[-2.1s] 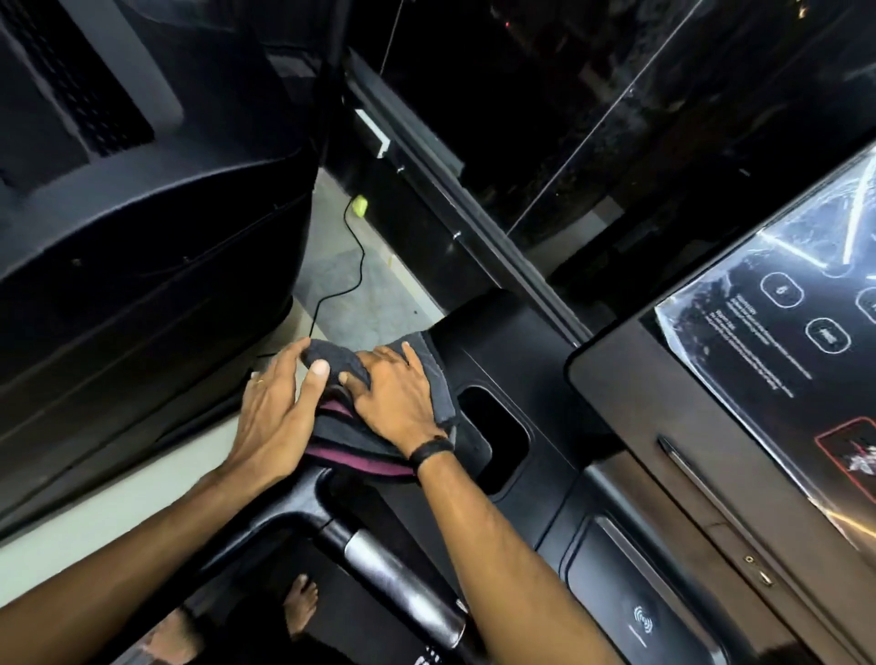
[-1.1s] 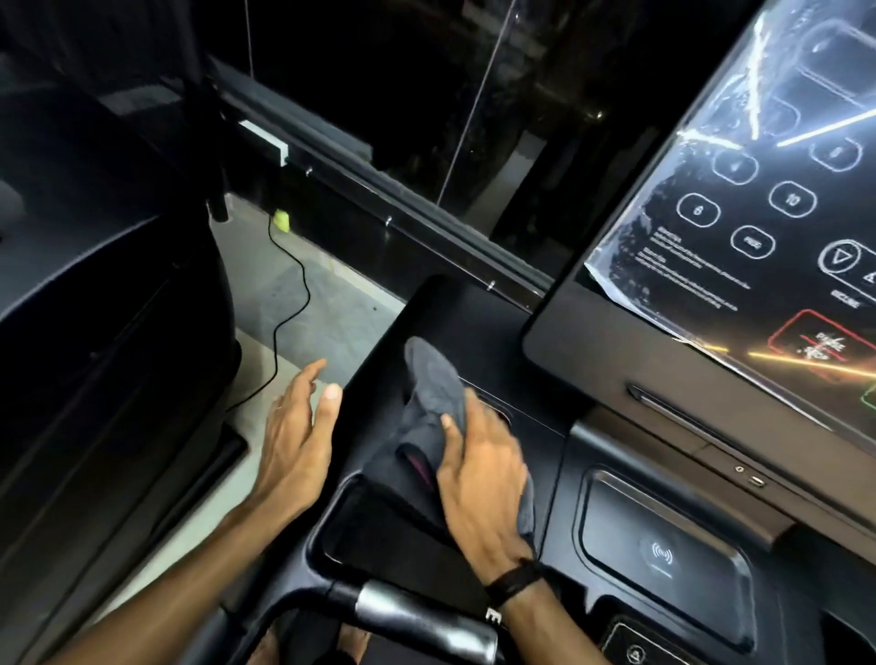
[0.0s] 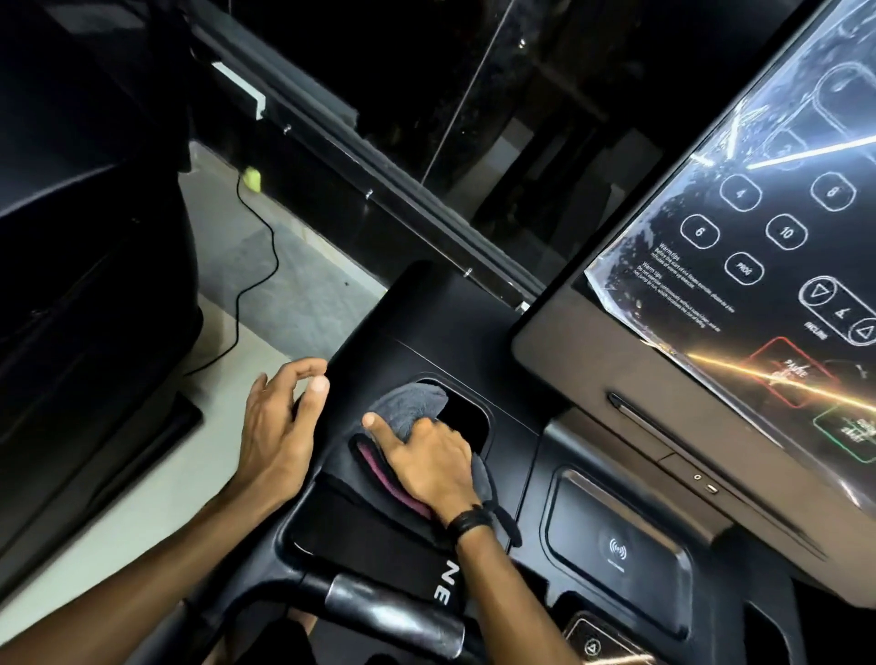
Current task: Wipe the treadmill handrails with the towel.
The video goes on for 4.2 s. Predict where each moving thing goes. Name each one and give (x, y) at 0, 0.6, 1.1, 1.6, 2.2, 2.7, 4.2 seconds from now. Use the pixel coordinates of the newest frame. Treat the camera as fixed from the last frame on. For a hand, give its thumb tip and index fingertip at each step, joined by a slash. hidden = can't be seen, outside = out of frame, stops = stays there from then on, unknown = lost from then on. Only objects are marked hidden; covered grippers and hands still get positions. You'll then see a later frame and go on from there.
gray towel with pink lining: (407, 463) (386, 408) (372, 375) (255, 539) (317, 510) (268, 533) (476, 419)
left hand: (318, 376)/(332, 365) (309, 361)/(313, 338) (255, 359)/(271, 337) (201, 373)/(230, 350) (256, 343)/(279, 327) (214, 350)/(240, 339) (370, 392)/(362, 342)
right hand: (376, 410)/(411, 444) (341, 395)/(376, 348) (324, 370)/(338, 338) (164, 568)/(189, 534) (260, 542)/(259, 487) (232, 543)/(239, 494) (442, 421)/(479, 388)

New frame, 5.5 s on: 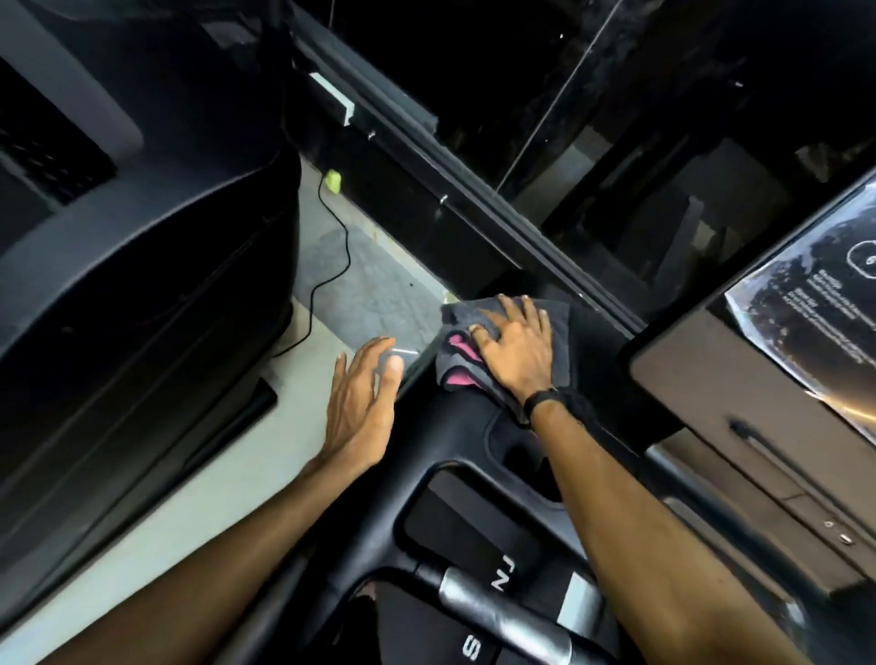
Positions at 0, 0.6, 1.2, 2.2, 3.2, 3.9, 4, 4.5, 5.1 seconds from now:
gray towel with pink lining: (504, 352) (380, 483) (337, 592) (335, 622) (450, 594) (468, 609) (471, 591) (462, 608) (472, 595)
left hand: (390, 359)/(391, 339) (322, 419)/(323, 388) (277, 610)/(259, 527) (342, 612)/(318, 508) (369, 565)/(337, 468) (360, 545)/(330, 460) (356, 544)/(327, 459) (362, 539)/(333, 461) (368, 539)/(345, 469)
right hand: (477, 328)/(485, 310) (328, 481)/(356, 485) (275, 606)/(286, 604) (300, 630)/(287, 564) (384, 613)/(420, 561) (381, 649)/(432, 507) (375, 614)/(429, 513) (396, 610)/(420, 570) (416, 606)/(429, 561)

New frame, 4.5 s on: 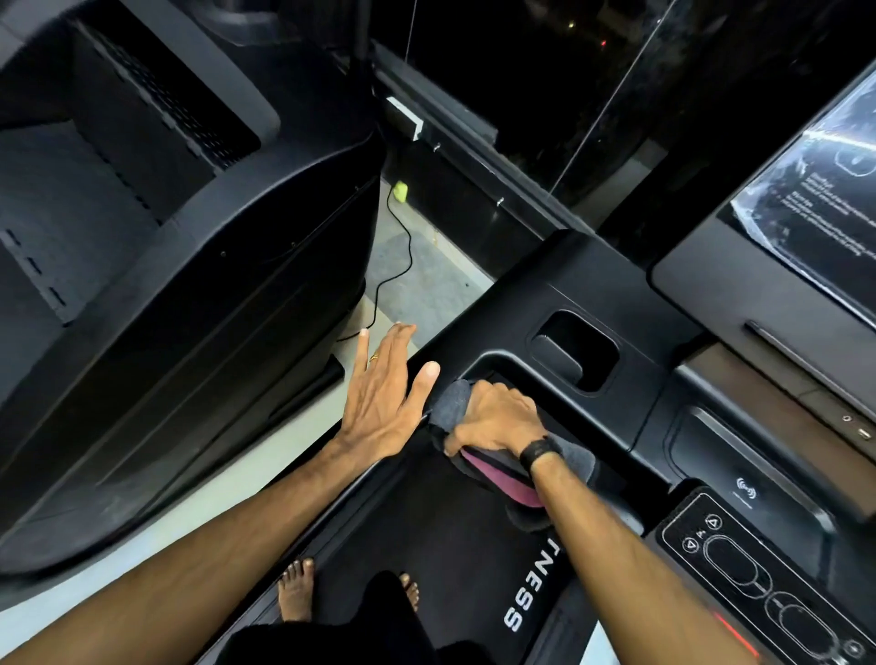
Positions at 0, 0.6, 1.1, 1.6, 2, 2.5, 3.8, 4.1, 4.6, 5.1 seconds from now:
gray towel with pink lining: (504, 450) (512, 445) (543, 464) (554, 478) (586, 487) (587, 487) (501, 438) (555, 482) (632, 535) (702, 547)
left hand: (431, 359)/(410, 326) (436, 363)/(417, 339) (439, 366)/(410, 337) (431, 362)/(406, 334) (430, 364)/(410, 336) (430, 361)/(407, 335) (449, 374)/(430, 343) (479, 413)/(470, 370) (587, 452)/(569, 407) (630, 446)/(605, 405)
right hand: (452, 444)/(471, 421) (467, 449)/(479, 418) (486, 462)/(502, 428) (491, 473)/(515, 438) (533, 525)/(560, 449) (545, 512)/(563, 456) (456, 448)/(480, 411) (523, 519)/(536, 438) (563, 530)/(642, 487) (678, 539)/(710, 496)

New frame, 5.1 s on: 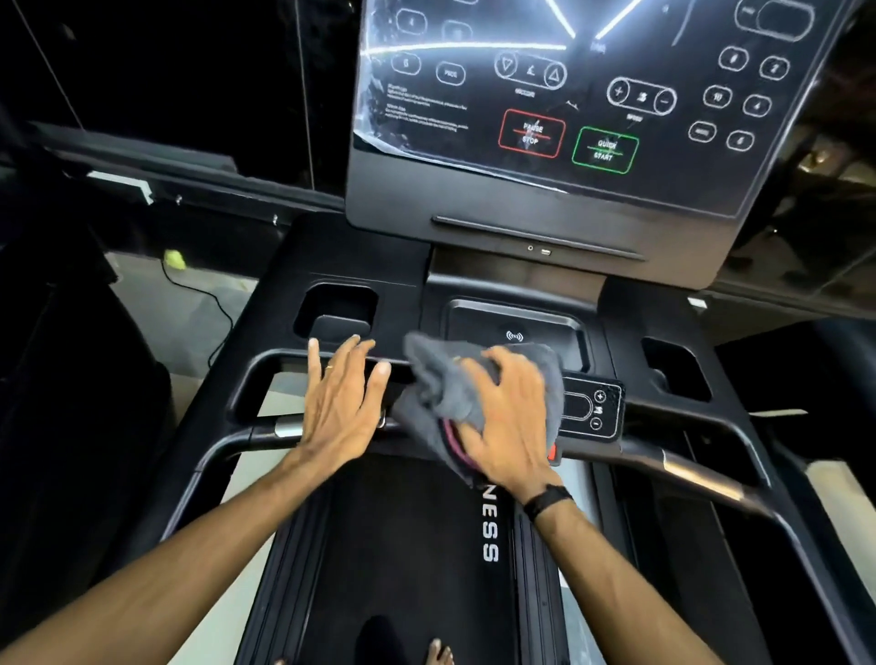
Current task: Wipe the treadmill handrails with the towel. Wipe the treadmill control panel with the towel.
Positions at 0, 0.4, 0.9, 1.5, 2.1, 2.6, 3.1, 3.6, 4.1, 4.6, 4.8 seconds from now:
gray towel with pink lining: (476, 400) (486, 418) (618, 413) (472, 399) (461, 413) (484, 406) (561, 413) (566, 318) (503, 416) (541, 412) (604, 422)
left hand: (381, 363)/(368, 343) (409, 354)/(388, 338) (415, 357)/(393, 338) (390, 348)/(397, 339) (428, 356)/(428, 363) (461, 335)/(481, 339) (507, 306)/(534, 304) (502, 350)/(507, 346) (454, 448)/(467, 438) (436, 343)/(432, 336) (439, 339)/(430, 329)
right hand: (456, 407)/(465, 360) (460, 428)/(483, 386) (600, 401)/(639, 395) (428, 401)/(463, 359) (490, 415)/(521, 364) (525, 436)/(561, 418) (598, 401)/(633, 393) (606, 414)/(630, 396) (487, 448)/(527, 400) (492, 358)/(543, 332) (571, 363)/(611, 345)

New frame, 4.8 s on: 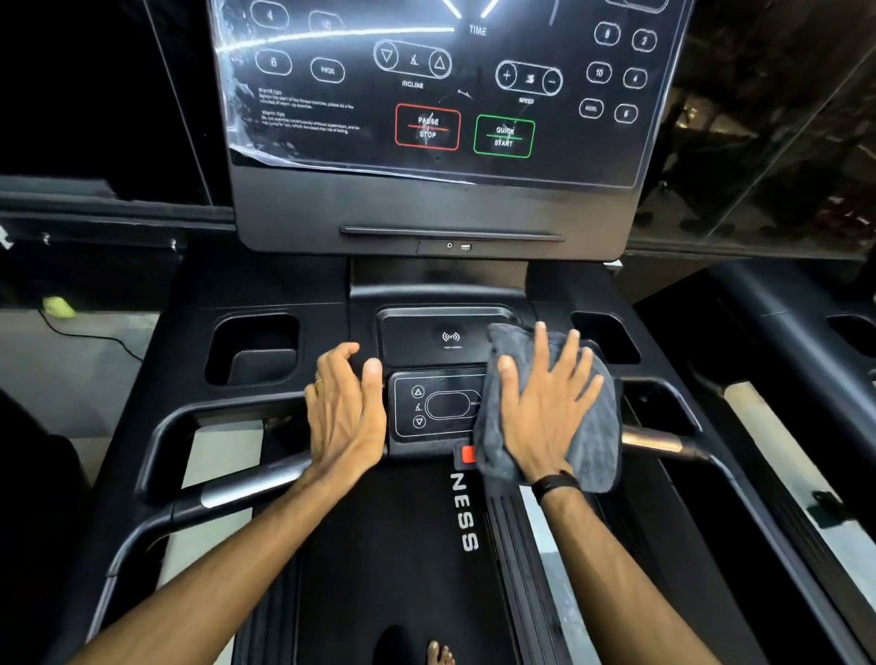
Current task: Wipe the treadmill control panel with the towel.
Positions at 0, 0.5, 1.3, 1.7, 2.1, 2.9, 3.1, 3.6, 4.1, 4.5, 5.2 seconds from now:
gray towel with pink lining: (550, 409) (463, 425) (579, 417) (456, 417) (523, 421) (619, 432) (625, 445) (626, 442) (655, 442) (670, 440) (667, 440)
left hand: (369, 362)/(359, 350) (354, 365)/(351, 355) (372, 369)/(366, 362) (366, 371)/(359, 355) (392, 380)/(373, 348) (531, 371)/(515, 355) (541, 365)/(532, 365) (577, 356)/(558, 364) (606, 368)/(555, 390) (612, 348)/(566, 382) (647, 357)/(602, 364)
right hand: (508, 358)/(544, 330) (395, 410)/(431, 358) (540, 376)/(567, 351) (381, 405)/(401, 350) (467, 393)/(486, 350) (580, 479)/(576, 404) (586, 469)/(598, 442) (581, 461)/(593, 434) (611, 450)/(620, 427) (635, 455)/(636, 430) (635, 452)/(641, 431)

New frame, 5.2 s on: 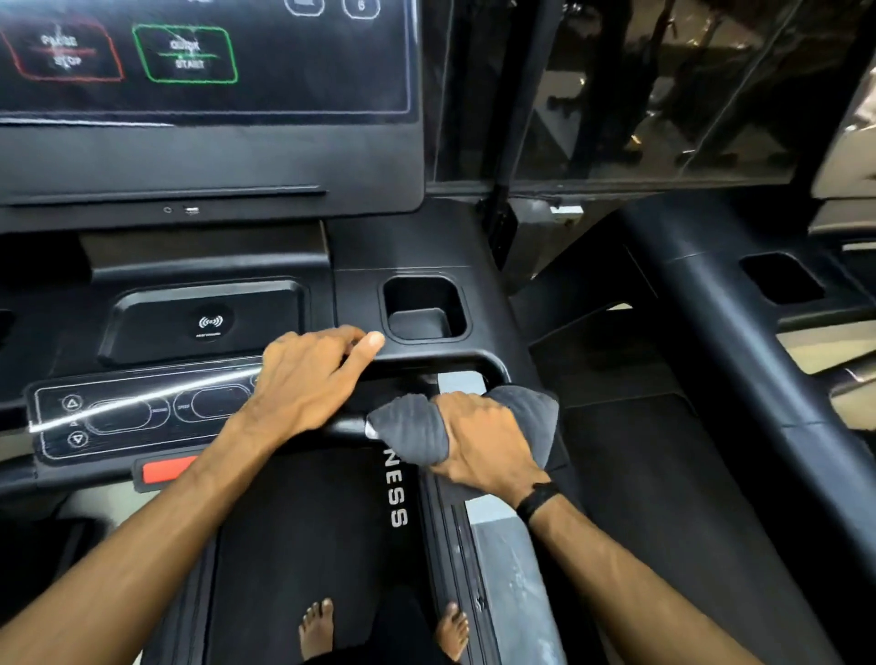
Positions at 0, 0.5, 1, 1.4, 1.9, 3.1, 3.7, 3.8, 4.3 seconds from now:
gray towel with pink lining: (465, 429) (473, 435) (386, 299) (383, 327) (664, 394) (576, 455) (593, 530) (601, 510) (640, 627)
left hand: (378, 337)/(370, 345) (279, 316)/(292, 324) (66, 265)/(131, 297) (154, 268)/(179, 307) (436, 370)/(444, 369) (576, 409)/(566, 391) (610, 397)/(603, 387) (609, 399)/(601, 389) (603, 393)/(593, 396)
right hand: (419, 447)/(438, 419) (441, 453)/(429, 413) (362, 280)/(376, 270) (382, 295)/(378, 299) (665, 357)/(633, 362) (573, 440)/(576, 450) (576, 447)/(593, 475) (585, 440)/(592, 466) (622, 534)/(637, 579)

